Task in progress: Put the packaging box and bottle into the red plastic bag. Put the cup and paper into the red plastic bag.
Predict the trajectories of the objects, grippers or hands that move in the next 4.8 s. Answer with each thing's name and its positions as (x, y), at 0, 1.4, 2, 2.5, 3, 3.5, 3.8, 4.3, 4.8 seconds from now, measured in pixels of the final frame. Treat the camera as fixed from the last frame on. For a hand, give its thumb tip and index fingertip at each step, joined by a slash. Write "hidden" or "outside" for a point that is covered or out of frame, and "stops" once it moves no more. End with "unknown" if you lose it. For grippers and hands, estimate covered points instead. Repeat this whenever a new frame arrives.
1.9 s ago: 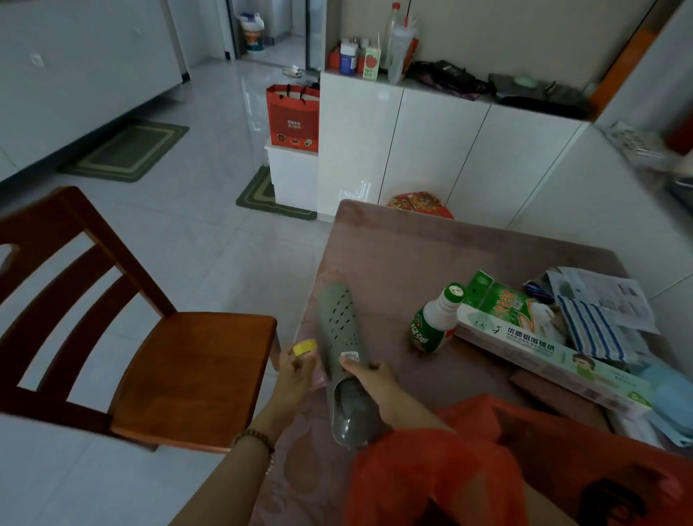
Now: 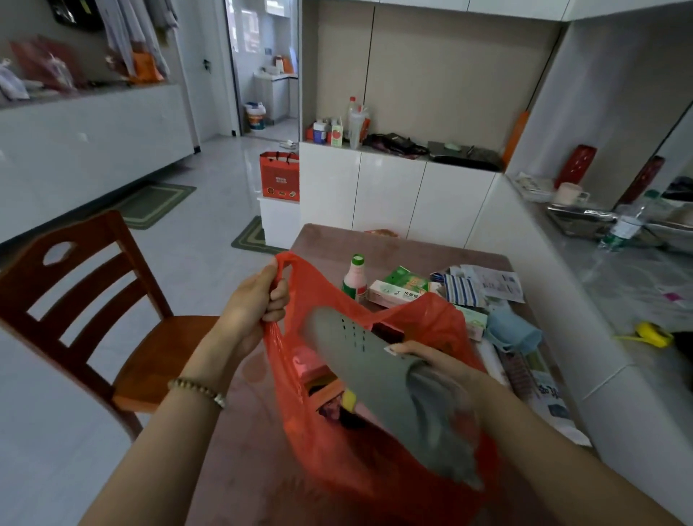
red plastic bag: (374, 412) (363, 364) (395, 383) (388, 399) (382, 411) (375, 403) (364, 398) (363, 396) (372, 406)
gray-green perforated holder: (390, 390) (365, 321) stops
green and white bottle: (355, 280) (351, 277) (362, 224) (323, 350) (322, 343) stops
light blue cup: (512, 331) (512, 331) (512, 331) (512, 331) (512, 331) (512, 331) (512, 331) (515, 317) hidden
gray-purple sponge: (520, 376) (520, 376) (520, 376) (520, 376) (520, 376) (520, 376) (530, 362) (503, 320) (456, 267)
left hand: (276, 257)/(274, 291) (315, 256)/(322, 250) (305, 265)/(309, 260) (304, 281)/(318, 281) (322, 289)/(334, 298) (353, 289)/(354, 310) (360, 295)/(371, 304) (360, 294)/(371, 296) (331, 275)/(343, 275)
right hand: (383, 345)/(373, 362) (347, 266)/(352, 265) (393, 202)/(389, 202) (338, 333)/(342, 337) (420, 309)/(418, 305) (499, 342)/(512, 354) (537, 342)/(537, 346) (519, 313)/(510, 324) (472, 258)/(464, 263)

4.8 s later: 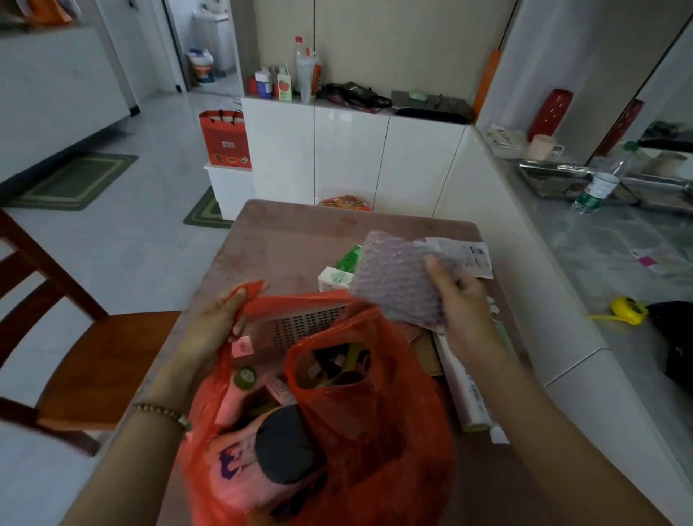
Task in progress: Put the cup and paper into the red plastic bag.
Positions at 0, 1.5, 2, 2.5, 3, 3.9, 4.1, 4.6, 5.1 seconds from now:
red plastic bag: (325, 418) (326, 429) (323, 426) (324, 429) (316, 425) (382, 412) (380, 418) (380, 409) (386, 374)
light blue cup: hidden (287, 363) (315, 332) (306, 341) (338, 371) stops
gray-purple sponge: (398, 279) (343, 362) (350, 364) (396, 378) stops
left hand: (245, 287)/(266, 283) (296, 321)/(305, 306) (334, 368)/(324, 336) (322, 348)/(316, 326) (253, 261)/(280, 257) (343, 185)/(358, 169) (336, 209)/(351, 202) (313, 260)/(317, 269) (388, 212)/(380, 229)
right hand: (424, 257)/(416, 260) (318, 414)/(342, 369) (347, 425)/(367, 399) (412, 410)/(413, 424) (422, 289)/(429, 310) (536, 278)/(551, 267) (469, 295)/(474, 303) (409, 347)/(427, 387) (444, 244)/(452, 246)

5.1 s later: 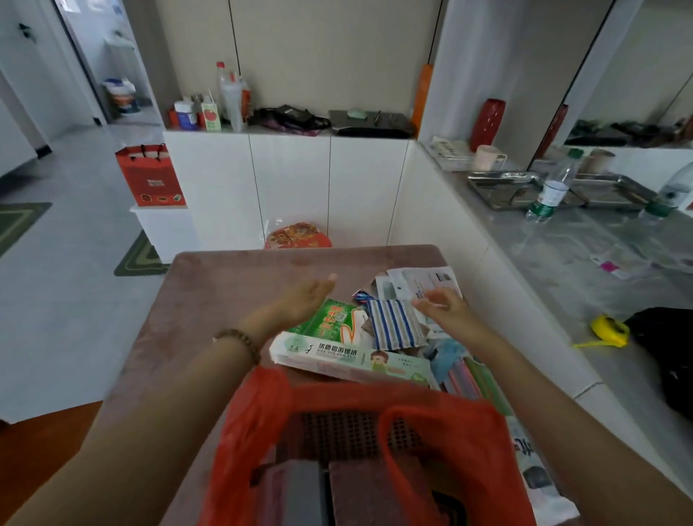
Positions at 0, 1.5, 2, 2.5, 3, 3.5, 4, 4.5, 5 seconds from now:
red plastic bag: (368, 450) (368, 450) (366, 522) (345, 520) (369, 516) (363, 496) (350, 457) stops
long white and green box: (355, 361) (378, 400) outside outside outside (308, 485) stops
blue-striped sponge: (395, 324) (419, 300) (533, 506) outside outside outside stops
white and green wrapped roll: outside outside outside outside outside outside outside (417, 380) (448, 363)
small white and blue printed packet: hidden hidden hidden hidden hidden hidden (437, 365) (408, 317) (403, 323)
left hand: (338, 275)/(332, 290) (345, 261)/(383, 286) (303, 496)/(280, 461) (115, 457)/(180, 416) (133, 508)/(198, 457) (192, 456)/(192, 452) (339, 272)/(331, 283) (394, 306)/(383, 314) (392, 331)/(376, 320)
right hand: (411, 300)/(420, 295) (414, 297)/(379, 283) outside/(451, 447) outside outside/(337, 510) outside (473, 312)/(468, 303) (408, 366)/(423, 370) (449, 293)/(444, 303)

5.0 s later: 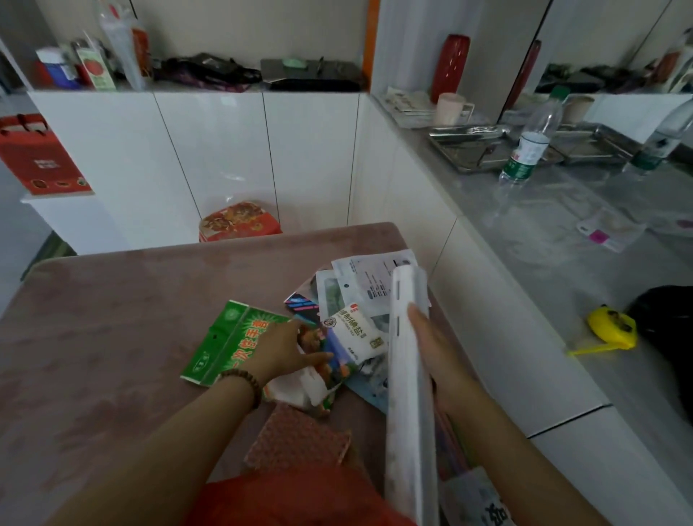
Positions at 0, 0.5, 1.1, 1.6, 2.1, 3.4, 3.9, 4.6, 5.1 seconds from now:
red plastic bag: (298, 501) (298, 501) (298, 501) (298, 501) outside outside outside (303, 520) (294, 512)
white and green wrapped roll: (409, 390) (365, 368) (384, 296) hidden hidden hidden hidden hidden hidden
small white and blue printed packet: (349, 339) (343, 345) (340, 287) hidden hidden hidden outside stops
left hand: (332, 354)/(315, 336) (334, 358)/(335, 362) (350, 289)/(370, 286) unknown
right hand: (403, 303)/(400, 311) (369, 332)/(379, 335) (366, 268)/(397, 230) unknown

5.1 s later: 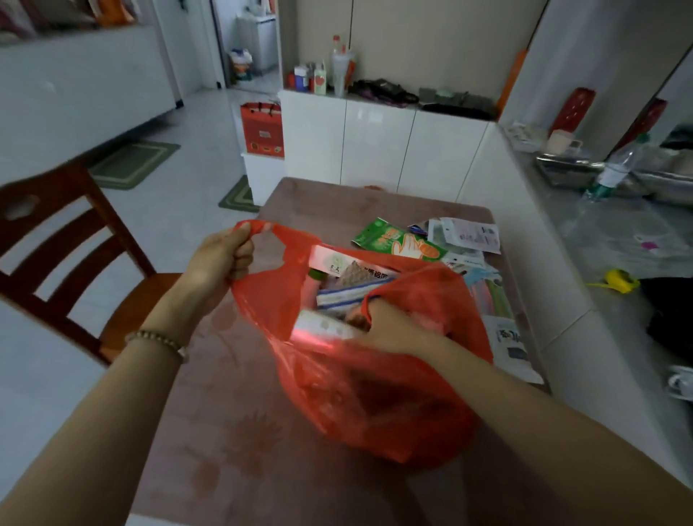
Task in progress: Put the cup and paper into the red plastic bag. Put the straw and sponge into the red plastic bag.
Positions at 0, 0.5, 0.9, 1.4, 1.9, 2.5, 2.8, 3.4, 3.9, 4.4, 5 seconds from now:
red plastic bag: (374, 352) (381, 365) (377, 354) (377, 354) (377, 354) (377, 354) (377, 354) (377, 354) (377, 354) (377, 354) (391, 387)
white and green wrapped roll: (336, 334) (421, 370) hidden hidden hidden hidden hidden hidden hidden hidden hidden
green disposable glove pack: (398, 242) (398, 242) (398, 242) (401, 237) (429, 239) (439, 240) (450, 253) (466, 269) (459, 253) (440, 228) (301, 292)
flat white printed packet: (471, 234) (471, 234) (471, 234) (471, 234) (469, 232) (453, 244) (450, 237) (449, 250) (451, 225) (444, 172) (298, 225)
flat light blue packet: (470, 269) (470, 269) (470, 269) (470, 269) (470, 269) (470, 269) (470, 269) (428, 225) (433, 200) (415, 120) (258, 178)
left hand: (248, 223)/(272, 228) (305, 196)/(295, 198) (382, 172)/(370, 174) (398, 230)/(390, 243) (417, 231)/(412, 233) (424, 205)/(425, 232) (437, 231)/(428, 244) (432, 241)/(428, 247) (443, 222)/(441, 230) (434, 174)/(439, 174) (288, 240)/(293, 224)
right hand: (339, 341)/(343, 335) (417, 259)/(414, 283) (496, 167)/(478, 204) (475, 217)/(472, 226) (484, 236)/(485, 241) (472, 244)/(476, 247) (463, 239)/(468, 241) (462, 250)/(462, 251) (465, 222)/(463, 227) (465, 168)/(463, 175) (381, 313)/(387, 324)

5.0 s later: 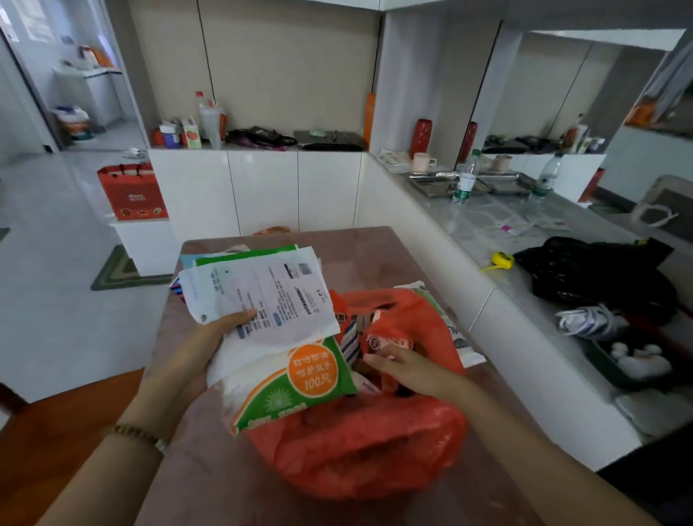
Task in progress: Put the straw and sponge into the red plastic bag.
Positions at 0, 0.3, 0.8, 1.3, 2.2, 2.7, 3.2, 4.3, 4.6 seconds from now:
red plastic bag: (363, 418) (380, 409) (350, 402) (351, 389) (334, 382) stops
green disposable glove pack: (281, 363) (294, 406) (352, 344) (390, 352) (357, 294) (357, 294) (357, 294) (357, 294) hidden
flat white printed packet: (265, 298) (313, 333) (370, 300) (383, 316) (399, 348) (399, 348) hidden hidden hidden
flat light blue packet: (200, 260) (280, 265) (306, 273) (323, 278) (339, 271) (348, 268) stops
pack of colorful straws: (446, 325) (446, 325) (446, 325) (446, 325) (446, 325) (429, 350) (381, 285) (301, 303) (325, 308)
pink sponge: hidden hidden hidden hidden hidden hidden hidden (356, 273) (340, 269)
tan sponge: (374, 316) (374, 316) (374, 316) (374, 316) (374, 316) (374, 316) (374, 316) (378, 300) (369, 291)
left hand: (259, 316)/(261, 299) (301, 351)/(310, 344) (357, 310)/(363, 322) (387, 327)/(378, 320) (426, 216)/(422, 231) (421, 287)/(410, 303) (390, 243)/(385, 249) (306, 266)/(304, 273) (320, 258)/(328, 270)
right hand: (365, 355)/(367, 362) (432, 274)/(412, 285) (460, 272)/(437, 293) (430, 254)/(408, 266) (490, 266)/(477, 274) (447, 305)/(445, 311) (409, 251)/(400, 248) (374, 272)/(375, 275) (363, 266)/(361, 268)

